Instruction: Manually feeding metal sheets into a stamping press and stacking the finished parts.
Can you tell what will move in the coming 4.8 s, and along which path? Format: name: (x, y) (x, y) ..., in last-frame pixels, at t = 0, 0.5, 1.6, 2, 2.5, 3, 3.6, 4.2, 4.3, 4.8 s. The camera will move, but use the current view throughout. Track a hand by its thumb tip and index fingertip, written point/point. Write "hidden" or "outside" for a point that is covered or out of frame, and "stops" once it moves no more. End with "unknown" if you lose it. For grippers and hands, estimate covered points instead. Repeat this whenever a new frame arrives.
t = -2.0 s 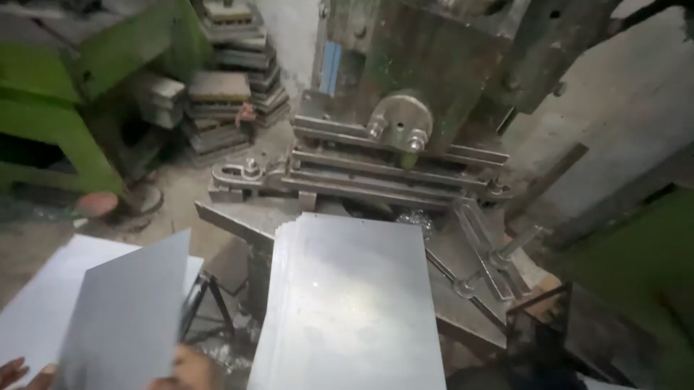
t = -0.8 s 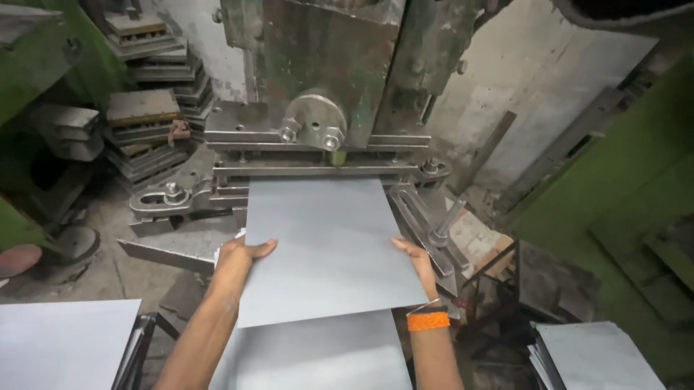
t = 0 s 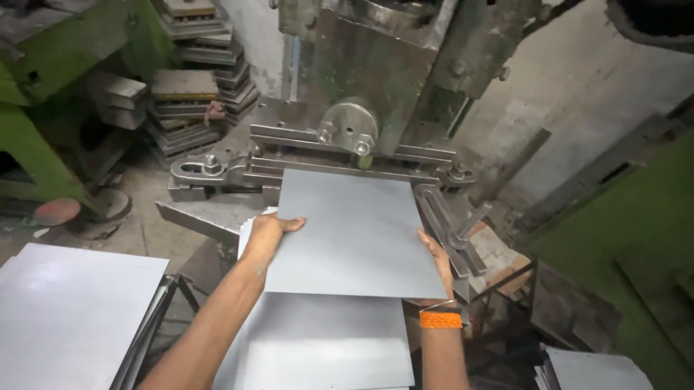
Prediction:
grey metal sheet: (349, 232) (338, 253) (348, 244) (353, 240) (345, 240) (349, 245) (306, 292) (311, 300) stops
grey metal sheet: (74, 320) (74, 320) (74, 320) (74, 320) (74, 320) (74, 320) (74, 320) (74, 320) outside (4, 365)
left hand: (306, 226)/(298, 217) (275, 239)/(287, 236) (299, 221)/(293, 212) (312, 221)/(299, 207) (304, 221)/(292, 208) (311, 222)/(299, 208) (281, 279)/(234, 239) (177, 342)/(159, 302) (179, 338)/(163, 300) (186, 294)/(179, 290)
right hand: (423, 234)/(415, 233) (400, 264)/(408, 247) (424, 240)/(419, 238) (420, 246)/(415, 235) (418, 229)/(414, 228) (425, 240)/(423, 235) (356, 305)/(377, 258) outside outside outside

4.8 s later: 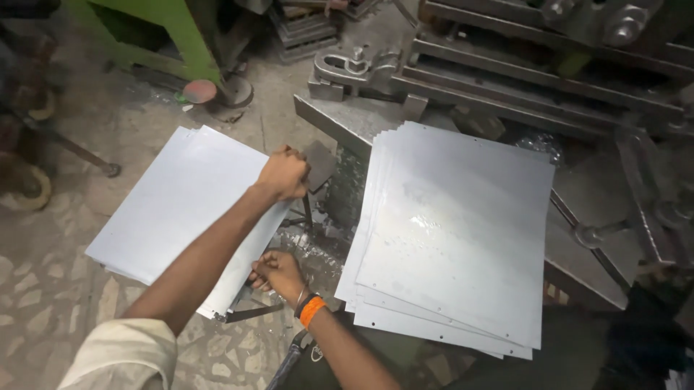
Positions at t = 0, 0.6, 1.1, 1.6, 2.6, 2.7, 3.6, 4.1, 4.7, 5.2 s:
grey metal sheet: (195, 217) (207, 224) (236, 231) (530, 252) (538, 160) (531, 162) (475, 222) (491, 223) (518, 161) (514, 154)
left hand: (306, 182)/(300, 176) (297, 178)/(287, 149) (219, 238)/(200, 235) (352, 207)/(344, 187) (453, 133)/(443, 125) (451, 133)/(441, 124) (362, 173)/(403, 183) (383, 196)/(397, 168) (446, 124)/(434, 106) (465, 124)/(446, 105)
right hand: (254, 264)/(257, 265) (246, 285)/(261, 270) (250, 281)/(261, 239) (512, 253)/(516, 266) (585, 193)/(578, 185) (588, 190)/(582, 184) (540, 204)/(549, 162) (561, 220)/(602, 206) (592, 191)/(590, 181) (586, 189)/(585, 180)

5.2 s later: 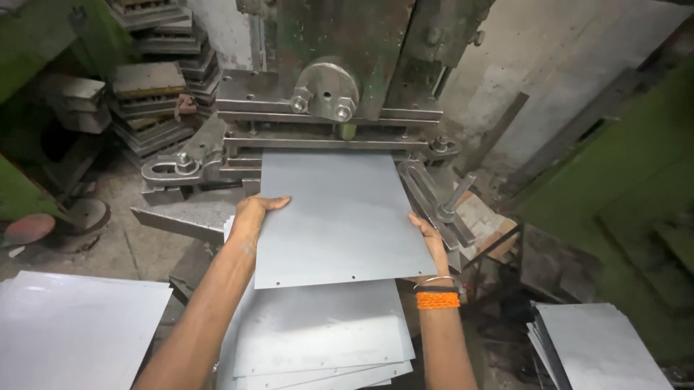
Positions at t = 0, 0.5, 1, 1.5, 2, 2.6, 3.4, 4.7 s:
grey metal sheet: (338, 217) (340, 218) (331, 229) (341, 321) stops
grey metal sheet: (78, 334) (78, 334) (78, 334) (78, 334) outside (200, 327) (345, 222) (343, 223)
left hand: (291, 206)/(277, 193) (295, 207)/(279, 197) (282, 221)/(274, 205) (172, 214)/(122, 186) (196, 347)/(175, 314) (106, 351)/(104, 335) (294, 216)/(287, 201) (295, 214)/(284, 199)
right hand: (414, 220)/(412, 213) (414, 218)/(411, 214) (392, 245)/(394, 240) (247, 322)/(252, 274) outside (271, 306)/(285, 287) (421, 214)/(417, 211) (413, 224)/(409, 213)

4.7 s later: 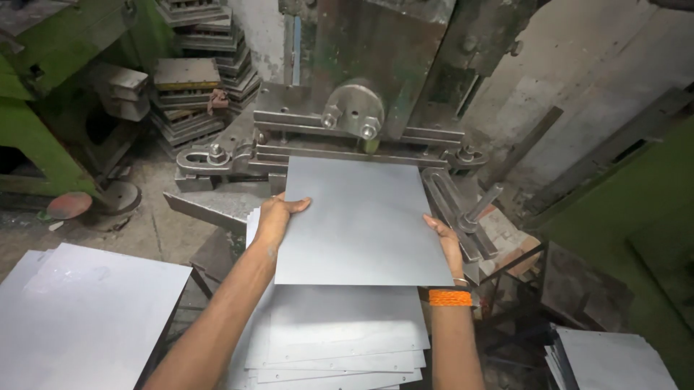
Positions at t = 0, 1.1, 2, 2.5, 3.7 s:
grey metal sheet: (358, 221) (343, 281) (364, 218) (362, 214) (340, 292)
stack of punched metal sheets: (334, 334) (334, 334) (334, 334) (334, 334) (336, 319)
left hand: (313, 207)/(303, 193) (290, 279)/(281, 294) (315, 203)/(308, 193) (313, 199)/(304, 191) (295, 279)/(262, 270)
right hand: (427, 229)/(424, 217) (387, 249)/(405, 205) (441, 224)/(437, 219) (427, 233)/(427, 217) (414, 297)/(437, 292)

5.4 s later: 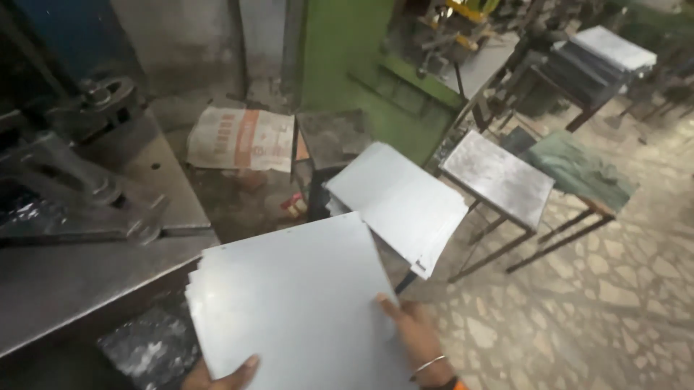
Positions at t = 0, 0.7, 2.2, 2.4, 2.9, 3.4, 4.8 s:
grey metal sheet: (298, 314) (426, 231) hidden hidden hidden hidden hidden
stack of punched metal sheets: (295, 316) (425, 234) hidden hidden hidden hidden hidden
left hand: (254, 368)/(236, 331) (358, 297)/(349, 302) outside outside outside outside outside
right hand: (383, 302)/(387, 302) (432, 234)/(443, 217) outside outside outside outside outside

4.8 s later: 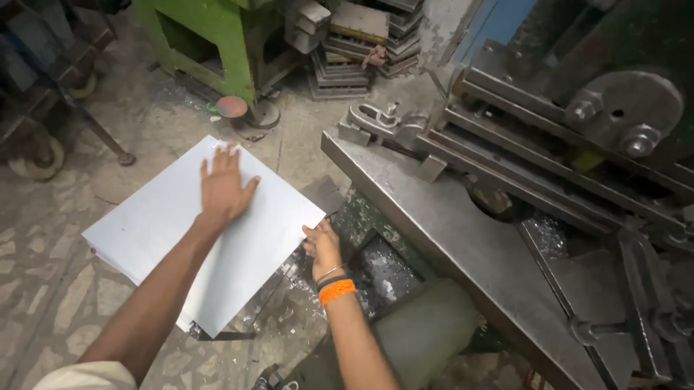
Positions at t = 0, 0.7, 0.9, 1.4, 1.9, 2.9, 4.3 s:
right hand: (302, 228)/(318, 216) (303, 215)/(315, 213) (303, 211)/(315, 209) (321, 224)/(323, 223) (319, 226)/(323, 222) (323, 219)/(323, 217) (312, 227)/(321, 230)

